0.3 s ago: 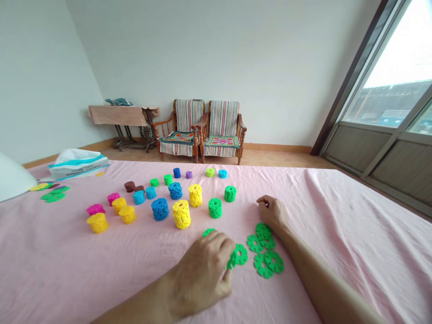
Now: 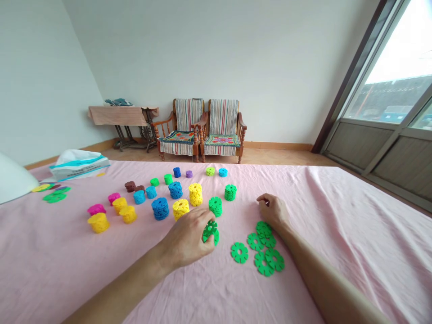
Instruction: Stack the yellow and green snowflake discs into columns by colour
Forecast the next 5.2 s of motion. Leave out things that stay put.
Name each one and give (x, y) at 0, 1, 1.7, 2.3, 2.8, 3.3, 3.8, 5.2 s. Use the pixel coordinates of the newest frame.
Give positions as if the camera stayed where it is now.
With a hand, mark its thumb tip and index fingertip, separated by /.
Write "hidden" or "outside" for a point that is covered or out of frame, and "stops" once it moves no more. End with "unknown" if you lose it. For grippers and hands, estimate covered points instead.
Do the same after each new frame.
green snowflake disc: (239, 252) (239, 253) (238, 277) (233, 289) (210, 235) stops
left hand: (207, 234)/(217, 227) (231, 254)/(241, 249) (228, 290)/(238, 281) (223, 305)/(234, 287) (207, 245)/(216, 233) (207, 240)/(216, 229) (208, 244)/(220, 225) (219, 234)/(221, 221)
right hand: (262, 201)/(257, 201) (262, 202)/(257, 201) (262, 202)/(257, 202) (262, 202)/(256, 202) (261, 202)/(256, 202) (261, 202)/(256, 202) (262, 202)/(256, 202) (264, 222)/(264, 218)

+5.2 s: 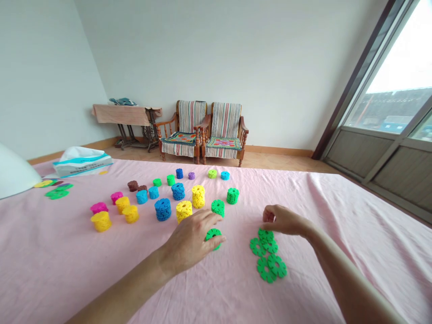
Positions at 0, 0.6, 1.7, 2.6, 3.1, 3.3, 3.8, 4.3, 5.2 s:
green snowflake disc: (258, 247) (247, 256) (237, 250) (213, 235) stops
green snowflake disc: (266, 235) (254, 245) hidden hidden hidden hidden (247, 253) (243, 250) (235, 249)
green snowflake disc: (271, 246) (261, 250) hidden hidden hidden hidden hidden hidden hidden
left hand: (223, 237)/(225, 224) (222, 231)/(223, 232) (202, 233)/(208, 223) (214, 252)/(215, 219) (211, 249)/(216, 221) (210, 248)/(216, 221) (210, 251)/(213, 218) (210, 249)/(214, 218) (212, 247)/(213, 221)
right hand: (266, 227)/(267, 223) (245, 232)/(243, 231) (246, 262)/(237, 245) (219, 241)/(218, 229) (218, 244)/(217, 231) (218, 246)/(218, 233) (241, 242)/(235, 232) (259, 255)/(240, 247) (246, 255)/(239, 246)

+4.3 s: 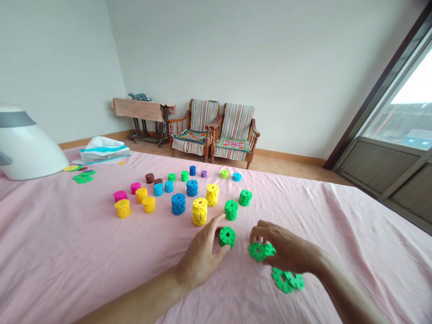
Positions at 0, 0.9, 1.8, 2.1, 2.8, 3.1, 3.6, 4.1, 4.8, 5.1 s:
green snowflake disc: (257, 251) (251, 250) (230, 232) (229, 229) (227, 233) (227, 233) (227, 233) hidden hidden hidden
green snowflake disc: (269, 250) (269, 250) (269, 250) (269, 250) (269, 250) (269, 250) (257, 244) (229, 237) (227, 231) (227, 232)
left hand: (225, 246)/(229, 217) (226, 245)/(229, 220) (226, 227)/(220, 241) (216, 219)/(216, 230) (217, 219)/(216, 229) (218, 220)/(217, 230) (223, 225)/(220, 236) (230, 232)/(221, 247) (217, 220)/(216, 226) (218, 220)/(218, 224)
right hand: (273, 259)/(254, 248) (260, 257)/(253, 247) (230, 243)/(228, 225) (228, 238)/(229, 222) (234, 240)/(233, 226) (281, 258)/(269, 245) (262, 242)/(260, 243) (229, 249)/(224, 229) (228, 243)/(227, 225) (228, 243)/(226, 225)

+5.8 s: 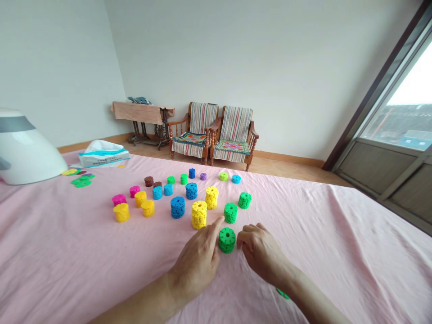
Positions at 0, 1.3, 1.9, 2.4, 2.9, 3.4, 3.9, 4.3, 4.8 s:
green snowflake disc: (272, 253) (272, 253) (247, 235) (228, 240) (231, 230) (227, 234) stops
green snowflake disc: (295, 277) (295, 277) (295, 277) (295, 277) (295, 277) (295, 277) (295, 277) (274, 263) (249, 237)
green snowflake disc: (283, 293) (283, 293) (283, 293) (283, 293) (283, 293) (283, 293) (283, 293) (268, 262) (249, 240)
left hand: (212, 247)/(226, 220) (213, 245)/(228, 218) (227, 246)/(229, 241) (229, 235)/(222, 247) (216, 222)/(217, 230) (218, 223)/(218, 233) (216, 224)/(215, 235) (217, 224)/(217, 233) (216, 225)/(213, 237)
right hand: (247, 242)/(241, 253) (277, 254)/(264, 243) (251, 241)/(247, 237) (227, 254)/(222, 234) (229, 235)/(232, 224) (227, 244)/(227, 230) (287, 282)/(278, 259) (272, 270)/(268, 260) (255, 248)/(249, 236)

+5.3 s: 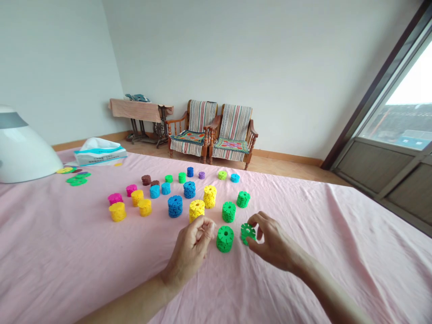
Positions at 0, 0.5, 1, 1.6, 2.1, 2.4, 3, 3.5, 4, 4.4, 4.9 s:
green snowflake disc: (248, 232) (225, 232) (225, 233) (225, 233) hidden hidden hidden hidden hidden hidden hidden
green snowflake disc: (248, 238) (248, 238) (248, 238) (251, 240) (226, 231) stops
left hand: (215, 225)/(214, 233) (218, 228)/(218, 222) (218, 228)/(220, 224) (217, 227)/(217, 222) (217, 226)/(217, 223) (217, 225)/(217, 223) (218, 237)/(218, 223) (204, 245)/(212, 255) (221, 275)/(221, 289) (224, 289)/(229, 293) (220, 297)/(224, 295)
right hand: (251, 238)/(249, 233) (230, 240)/(228, 230) (232, 236)/(230, 225) (253, 243)/(254, 237) (230, 226)/(236, 226) (231, 225)/(235, 227) (242, 238)/(229, 234) (257, 219)/(251, 219) stops

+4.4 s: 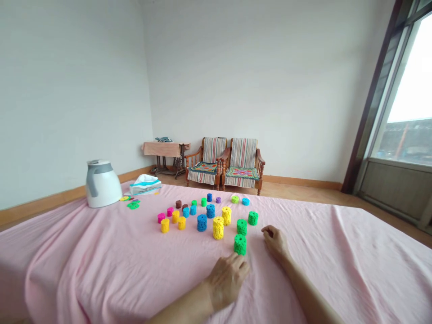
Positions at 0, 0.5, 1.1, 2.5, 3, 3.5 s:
left hand: (242, 276)/(246, 279) (240, 285)/(243, 282) (240, 272)/(239, 278) unknown

